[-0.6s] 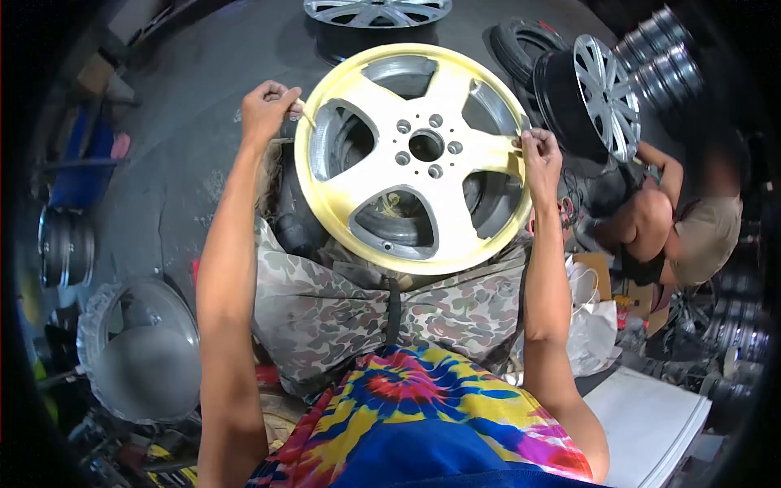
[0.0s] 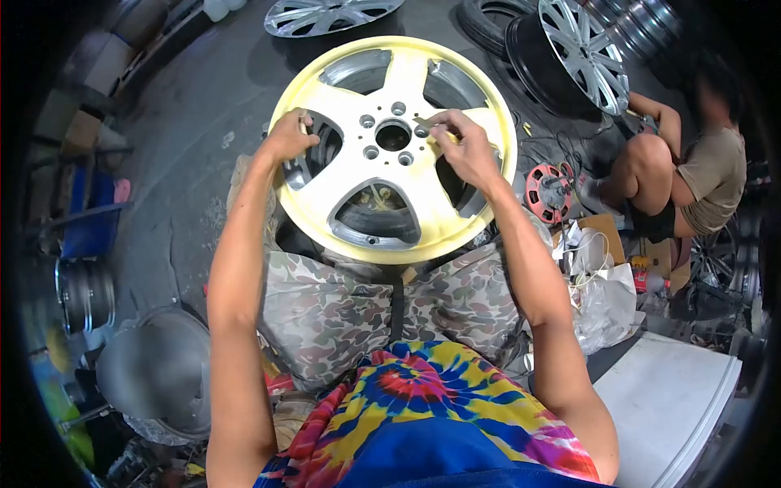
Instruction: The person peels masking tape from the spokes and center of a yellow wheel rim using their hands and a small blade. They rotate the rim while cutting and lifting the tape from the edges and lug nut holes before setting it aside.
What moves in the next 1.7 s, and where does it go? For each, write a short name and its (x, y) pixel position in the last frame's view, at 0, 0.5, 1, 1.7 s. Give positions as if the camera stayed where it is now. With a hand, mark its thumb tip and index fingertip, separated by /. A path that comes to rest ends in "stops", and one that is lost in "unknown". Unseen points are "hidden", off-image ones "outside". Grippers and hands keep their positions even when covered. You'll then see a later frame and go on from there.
small blade: (423, 121) (349, 121) (344, 129) (356, 119)
strip of yellow masking tape: (304, 127) (305, 128) (315, 145) (322, 138)
left hand: (317, 133)/(307, 128) (315, 118)/(311, 132) (309, 144)/(316, 140) (315, 139)/(324, 140)
right hand: (435, 132)/(434, 125) (361, 124)/(353, 116) (356, 131)/(347, 123) (366, 120)/(366, 117)

